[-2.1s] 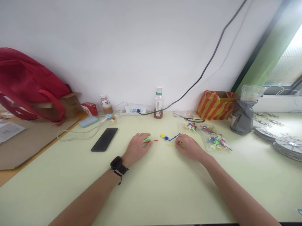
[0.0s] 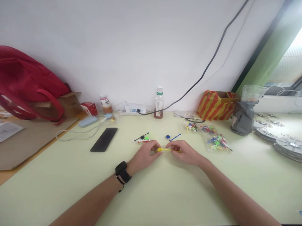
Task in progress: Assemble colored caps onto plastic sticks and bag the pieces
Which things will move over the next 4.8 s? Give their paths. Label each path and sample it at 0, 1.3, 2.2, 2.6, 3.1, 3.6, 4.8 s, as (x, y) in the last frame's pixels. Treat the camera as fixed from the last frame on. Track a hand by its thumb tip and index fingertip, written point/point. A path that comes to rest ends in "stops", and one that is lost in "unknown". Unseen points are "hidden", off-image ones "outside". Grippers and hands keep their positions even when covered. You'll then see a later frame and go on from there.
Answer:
yellow round cap: (159, 150) (163, 148) (161, 147) (162, 150) (164, 148) (162, 145) (161, 144)
yellow plastic arrow stick: (166, 149) (162, 148) (163, 147) (163, 149) (164, 152) (164, 150) (162, 144)
left hand: (162, 152)/(161, 151) (166, 152)/(168, 148) (163, 151)/(164, 146) (164, 152)/(164, 151) (164, 151)/(164, 148) (161, 147)/(161, 143) (161, 146)/(161, 142)
right hand: (173, 152)/(169, 152) (167, 149)/(167, 148) (166, 148)/(166, 150) (166, 149)/(166, 148) (169, 144)/(168, 134) (170, 144)/(177, 159) (168, 144)/(168, 141)

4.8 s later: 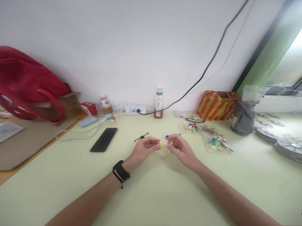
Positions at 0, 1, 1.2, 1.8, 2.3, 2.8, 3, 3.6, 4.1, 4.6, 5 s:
yellow round cap: (161, 144) (163, 146) (163, 146) (158, 152) (154, 148) (149, 143) (149, 143) (149, 143) (149, 143) (149, 143) hidden
yellow plastic arrow stick: (162, 145) (164, 147) (163, 151) (159, 152) (156, 147) (152, 142) stops
blue round cap: (167, 137) (167, 137) (167, 137) (167, 137) (167, 137) (167, 137) (167, 137) (162, 154) (161, 152) (163, 151) (164, 150)
blue plastic arrow stick: (178, 135) (178, 135) (178, 135) (175, 144) (177, 138) (176, 141) (176, 141) (168, 154) (172, 146) (172, 144) (167, 150)
left hand: (161, 146)/(161, 142) (162, 148)/(162, 144) (162, 148)/(163, 143) (163, 154)/(165, 153) (151, 139)/(154, 137) (164, 161)/(168, 156) (163, 159)/(166, 151) (165, 158)/(167, 152) (165, 156)/(164, 152) (166, 162)/(167, 151) (167, 156)/(168, 150)
right hand: (168, 145)/(168, 142) (165, 149)/(167, 147) (166, 147)/(166, 146) (180, 142)/(177, 142) (179, 139)/(175, 136) (176, 142)/(172, 140) (176, 143)/(172, 140) (174, 156)/(170, 158) (170, 148)/(170, 148) (172, 145)/(172, 146) (167, 151)/(169, 151)

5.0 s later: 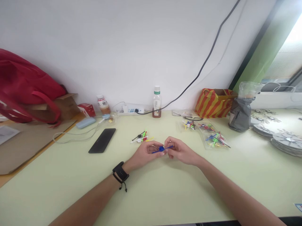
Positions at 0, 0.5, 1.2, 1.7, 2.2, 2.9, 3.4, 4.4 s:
left hand: (165, 155)/(166, 149) (163, 154)/(163, 149) (164, 153)/(165, 151) (159, 145)/(160, 142) stops
right hand: (164, 150)/(167, 149) (164, 150)/(165, 149) (166, 145)/(165, 140) (167, 143)/(170, 155) (162, 149)/(163, 147) (166, 143)/(168, 148) (165, 146)/(164, 133) (168, 145)/(167, 130)

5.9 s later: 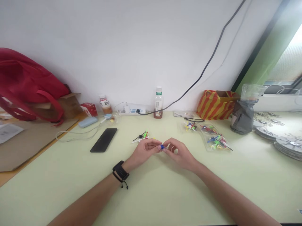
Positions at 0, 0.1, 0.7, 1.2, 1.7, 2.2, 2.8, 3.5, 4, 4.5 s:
yellow round cap: hidden hidden hidden (161, 161) (154, 156) stops
yellow plastic arrow stick: hidden hidden hidden (161, 164) (153, 155) (151, 156) stops
blue round cap: (162, 147) (163, 147) (163, 149) (163, 150) (165, 154) stops
blue plastic arrow stick: (163, 148) (164, 148) (164, 149) (165, 149) (167, 151) (165, 153) stops
black arrow stick with cap: (140, 136) (140, 136) hidden hidden (159, 147) stops
green arrow stick with cap: (144, 135) (144, 135) (156, 141) (164, 147) stops
red arrow stick with cap: hidden hidden (151, 143) (159, 153) stops
white arrow stick with cap: (137, 141) (137, 141) hidden hidden (155, 153) (152, 152) stops
small clear plastic bag: hidden hidden hidden hidden hidden (184, 116) (182, 116) (190, 108) (170, 123) (159, 121)
left hand: (162, 148)/(164, 146) (162, 148)/(163, 144) (155, 145)/(159, 140) (163, 166)/(168, 144) (163, 160)/(169, 142) (146, 109)/(147, 122) (131, 108)/(139, 103) (135, 112)/(140, 104) (139, 118)/(145, 113) (155, 119)/(156, 120)
right hand: (165, 150)/(164, 148) (165, 150)/(163, 149) (168, 151)/(165, 151) (168, 151)/(166, 149) (185, 132)/(184, 140) (186, 119)/(184, 120) (184, 121)/(180, 120) (193, 101)/(196, 99) (170, 106)/(170, 106) (166, 109)/(167, 108)

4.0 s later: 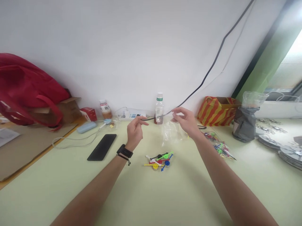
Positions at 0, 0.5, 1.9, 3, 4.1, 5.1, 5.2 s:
black arrow stick with cap: (159, 156) (159, 156) (159, 156) (159, 156) (159, 156) (158, 153) (161, 149)
small clear plastic bag: (172, 131) (161, 128) (160, 130) (158, 131) (157, 135) (151, 137) (150, 136)
left hand: (140, 125)/(146, 119) (157, 126)/(158, 127) (153, 130)/(155, 129) (154, 126)/(156, 126) (162, 146)/(167, 124) (148, 145)/(149, 129) (147, 144)/(148, 129)
right hand: (173, 113)/(172, 113) (168, 116)/(169, 115) (168, 129)/(166, 129) (178, 141)/(160, 131) (165, 117)/(157, 133) (158, 158)/(158, 158) (159, 150)/(159, 151)

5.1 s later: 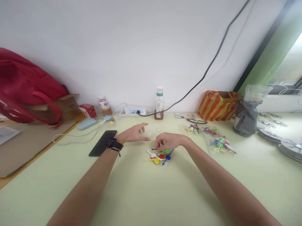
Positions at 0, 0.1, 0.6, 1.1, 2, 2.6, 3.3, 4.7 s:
black arrow stick with cap: (158, 148) (161, 144) (171, 117) (166, 119) (164, 127) (150, 136) (146, 136) (148, 139)
green arrow stick with cap: (167, 151) (167, 151) (167, 151) (167, 151) (167, 151) (167, 151) (169, 146) (151, 136)
left hand: (148, 140)/(148, 125) (147, 139)/(148, 125) (148, 134)/(154, 128) (151, 131)/(158, 130) (154, 134)/(161, 131) (155, 133)/(162, 131) (150, 132)/(157, 132) (154, 129)/(162, 130)
right hand: (158, 153)/(158, 153) (159, 145)/(159, 146) (173, 116)/(173, 117) (170, 118)/(169, 119) (167, 123)/(168, 123) (166, 123)/(167, 123) (168, 147)/(168, 148) (162, 115)/(162, 125)

